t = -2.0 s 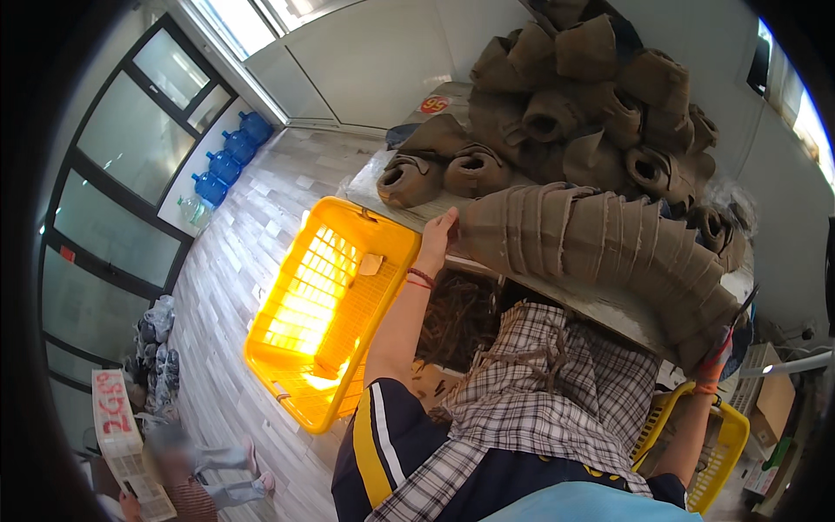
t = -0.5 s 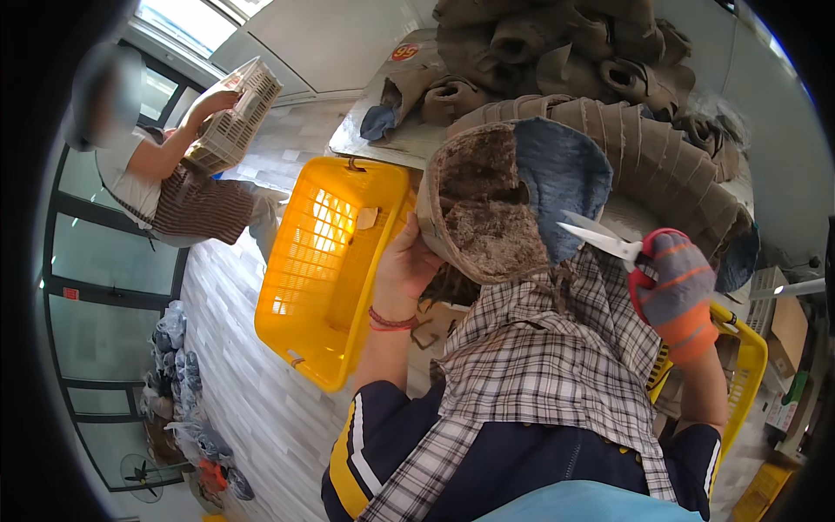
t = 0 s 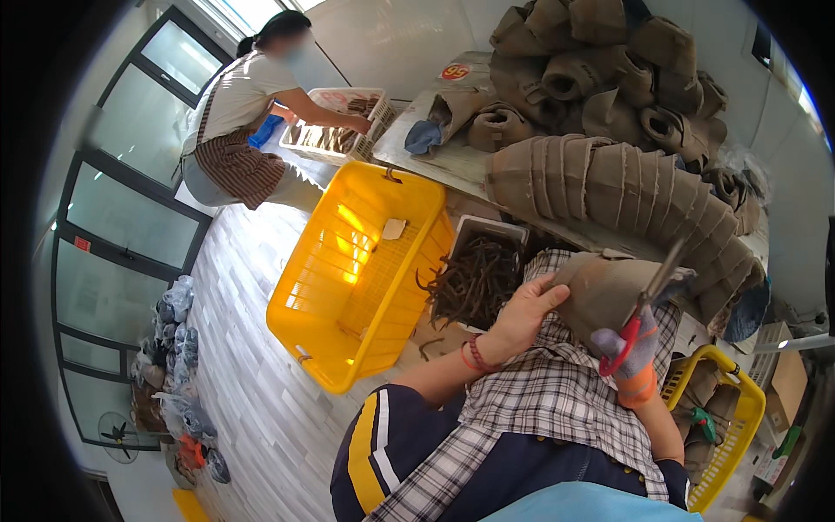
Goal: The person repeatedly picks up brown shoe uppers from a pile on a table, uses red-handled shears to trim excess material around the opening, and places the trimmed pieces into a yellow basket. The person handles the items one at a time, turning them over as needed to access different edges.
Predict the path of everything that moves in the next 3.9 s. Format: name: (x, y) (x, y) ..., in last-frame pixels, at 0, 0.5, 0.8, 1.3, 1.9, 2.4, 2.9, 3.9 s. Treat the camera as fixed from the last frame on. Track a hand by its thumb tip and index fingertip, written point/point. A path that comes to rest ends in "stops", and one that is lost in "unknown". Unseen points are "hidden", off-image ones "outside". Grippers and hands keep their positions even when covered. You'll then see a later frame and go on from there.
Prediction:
red-handled shears: (643, 307) (750, 383) (759, 311) (759, 287) (757, 285) (786, 310) (744, 244) (758, 257)
long stack of nested brown shoe uppers: (626, 193) (626, 193) (647, 197) (646, 203) (633, 192) (663, 199) (663, 199) (625, 184)
brown shoe upper with blue toe lining: (611, 295) (705, 358) (743, 308) (731, 301) (735, 298) (731, 309) (731, 309) hidden
left hand: (566, 290)/(578, 274) (652, 272)/(661, 261) (688, 196)/(695, 165) (687, 199)/(693, 172) (489, 200)/(489, 194) (422, 233)/(425, 231) (401, 215)/(403, 212) (499, 172)/(516, 166)
right hand: (602, 327)/(618, 289) (713, 361)/(732, 349) (742, 285)/(752, 289) (730, 265)/(730, 249) (739, 283)/(738, 278) (779, 313)/(783, 321) (743, 265)/(745, 246) (719, 254)/(721, 239)

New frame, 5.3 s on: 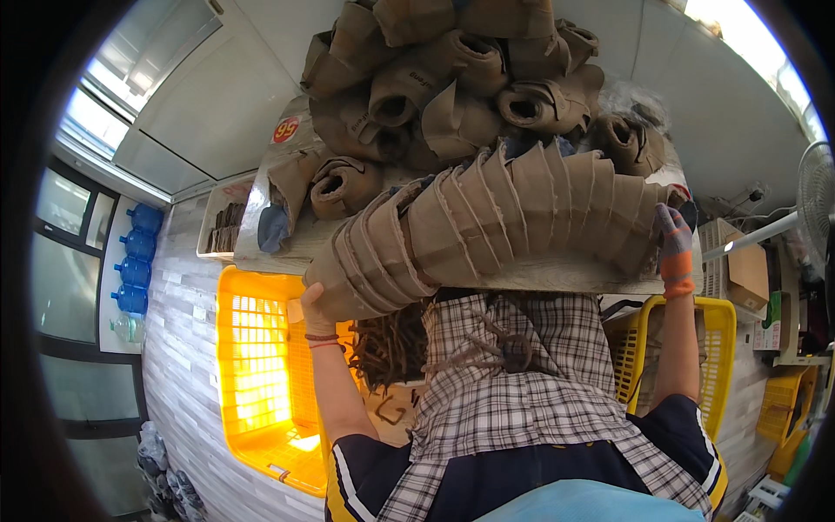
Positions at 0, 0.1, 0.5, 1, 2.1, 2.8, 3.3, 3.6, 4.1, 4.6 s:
long stack of nested brown shoe uppers: (496, 215) (495, 214) (467, 240) (359, 299) (443, 198) (451, 206) (437, 206) (436, 204) (433, 219) (448, 211)
yellow plastic basket: (280, 372) (280, 372) (280, 372) (280, 372) (280, 372) (280, 372) (274, 384) (302, 394) (350, 393) (350, 393)
white bin of brown trimmings: (389, 346) (389, 346) (389, 346) (389, 346) (396, 344) (450, 297) (428, 290) stops
left hand: (314, 285)/(328, 259) (317, 280)/(330, 254) (339, 310)/(342, 281) (291, 410)/(286, 374) (409, 387)/(403, 390) (414, 312)/(404, 305) (332, 377)/(321, 374) (358, 395)/(354, 393) (289, 302)/(297, 293) (302, 281)/(316, 260)
right hand: (661, 206)/(654, 207) (635, 203)/(630, 203) (622, 247)/(622, 220) (526, 232)/(516, 195) (593, 219)/(592, 202) (598, 230)/(600, 211) (589, 220)/(588, 204) (581, 221)/(575, 207) (572, 203)/(566, 198) (541, 219)/(541, 198)

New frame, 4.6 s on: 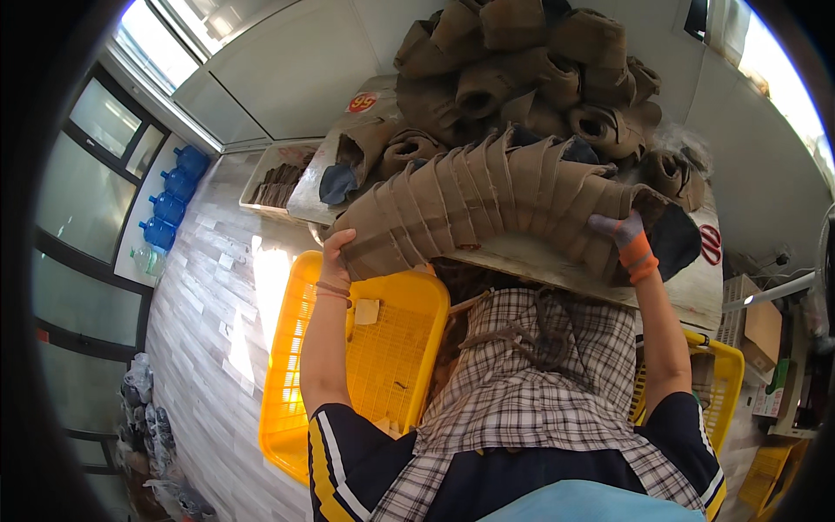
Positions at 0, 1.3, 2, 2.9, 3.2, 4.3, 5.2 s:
long stack of nested brown shoe uppers: (509, 193) (331, 364) (352, 375) (344, 370) (338, 361) (343, 369) (330, 363)
left hand: (349, 231)/(366, 218) (339, 461)/(337, 462) (357, 468)/(356, 478) (359, 323)/(370, 319) (364, 312)/(360, 311) (346, 437)/(359, 436) (403, 349)/(405, 348)
right hand: (593, 220)/(594, 203) (386, 311)/(384, 288) (558, 271)/(550, 249) (534, 269)/(519, 225) (536, 272)/(521, 228) (540, 261)/(524, 226) (526, 275)/(517, 234)

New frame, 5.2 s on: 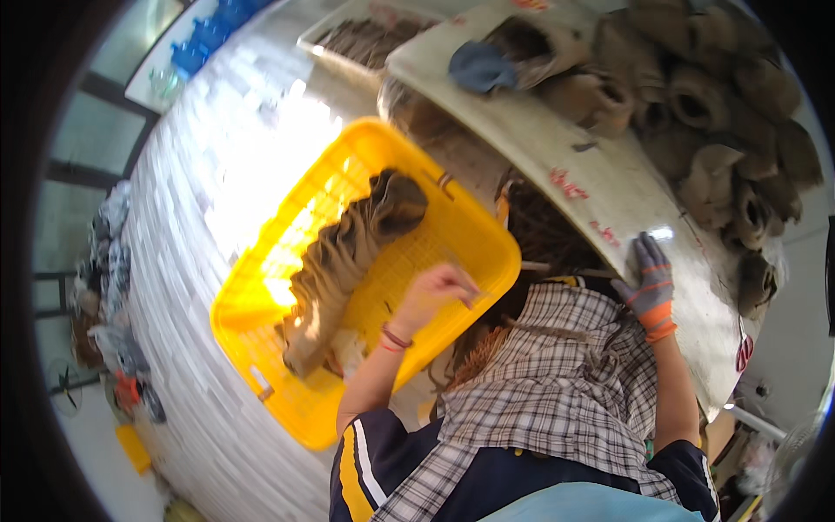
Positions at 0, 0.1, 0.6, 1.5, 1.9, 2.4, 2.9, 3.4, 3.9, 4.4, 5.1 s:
red-handled shears: (744, 347) (744, 347) (744, 347) (727, 326) (721, 333) (718, 342) (715, 341) (715, 344) (714, 348) (720, 370) (675, 376)
brown shoe upper with blue toe lining: (515, 55) (515, 55) (509, 64) (600, 371) (589, 352) stops
brown shoe upper with blue toe lining: hidden hidden (652, 15) (652, 15) (652, 15) (652, 15) (640, 5) (656, 19) (687, 325) (704, 315) (690, 280)
left hand: (463, 296)/(466, 295) (540, 316)/(546, 308) (561, 71)/(551, 75) (622, 351)/(613, 335) (557, 321)/(562, 309) (578, 63)/(572, 55) outside outside (583, 264)/(605, 261) (614, 269)/(623, 248) (616, 249)/(614, 241)
right hand: (619, 281)/(638, 240) (620, 276)/(636, 244) (654, 315)/(668, 302) (727, 337)/(731, 327) (716, 352)/(724, 343) (709, 361)/(720, 352) (707, 361)/(718, 351) (705, 362)/(715, 355) (705, 362)/(714, 358) (689, 372)/(712, 358) (641, 377)/(653, 364)

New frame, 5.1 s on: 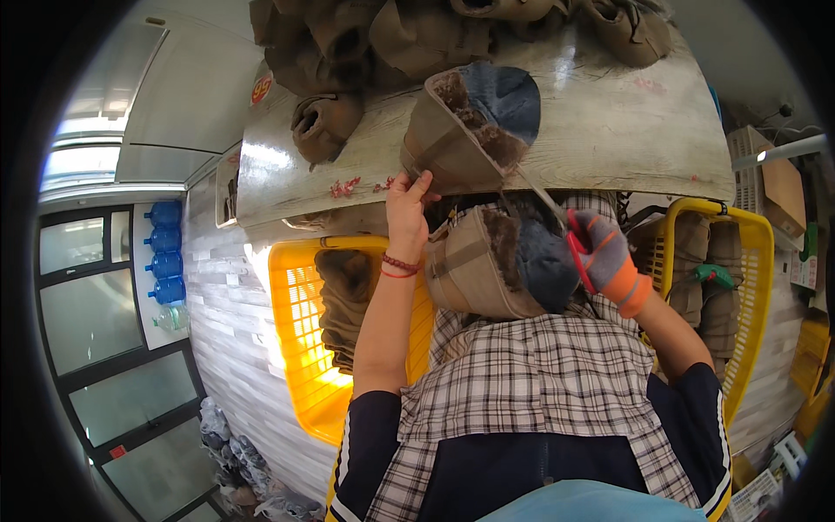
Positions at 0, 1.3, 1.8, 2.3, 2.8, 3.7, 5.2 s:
red-handled shears: (564, 222) (519, 272) (524, 243) (535, 93) (596, 97) (611, 223) (621, 89)
brown shoe upper with blue toe lining: (500, 261) (481, 275) (511, 257) (513, 121) (568, 121) (559, 117) (559, 117)
brown shoe upper with blue toe lining: (470, 128) (467, 136) (467, 136) (491, 127) (507, 121) (489, 111) (489, 111)
brown shoe upper with blue toe lining: (325, 125) (325, 125) (325, 125) (325, 125) (325, 125) (466, 207) (620, 126)
left hand: (424, 174)/(422, 168) (408, 307)/(416, 287) (433, 292)/(441, 269) (436, 132)/(445, 126) (329, 136)/(310, 128) (366, 264)/(375, 236) (503, 156)/(507, 144)
right hand: (560, 246)/(567, 219) (528, 294)/(544, 266) (491, 295)/(496, 243) (521, 119)/(522, 87) (584, 114)/(573, 113) (567, 264)/(567, 227) (593, 104)/(605, 93)

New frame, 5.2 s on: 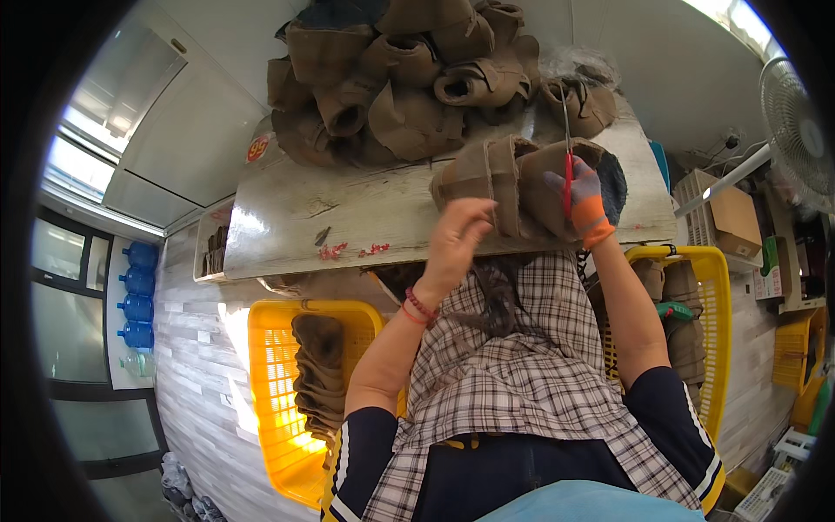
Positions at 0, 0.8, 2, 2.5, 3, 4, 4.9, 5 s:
red-handled shears: (568, 159) (596, 175) (589, 290) (507, 332) (528, 293) (509, 309) (624, 292) (652, 246)
brown shoe upper with blue toe lining: (568, 191) (563, 179) (585, 196) stops
brown shoe upper with blue toe lining: (333, 46) (333, 46) (473, 254) (531, 306) (503, 313) (483, 314) (603, 289) (640, 245)
left hand: (472, 222)/(475, 212) (319, 128)/(309, 124) (407, 316)/(418, 301) (462, 346)/(475, 338) (454, 349)/(468, 344) (430, 355)/(434, 336) (421, 252)/(434, 249) (419, 214)/(433, 211)
right hand: (544, 175)/(555, 165) (585, 179)/(578, 182) (548, 321)/(551, 284) (498, 349)/(496, 327) (508, 313)/(506, 304) (498, 323)/(491, 305) (591, 293)/(603, 274) (615, 241)/(628, 225)

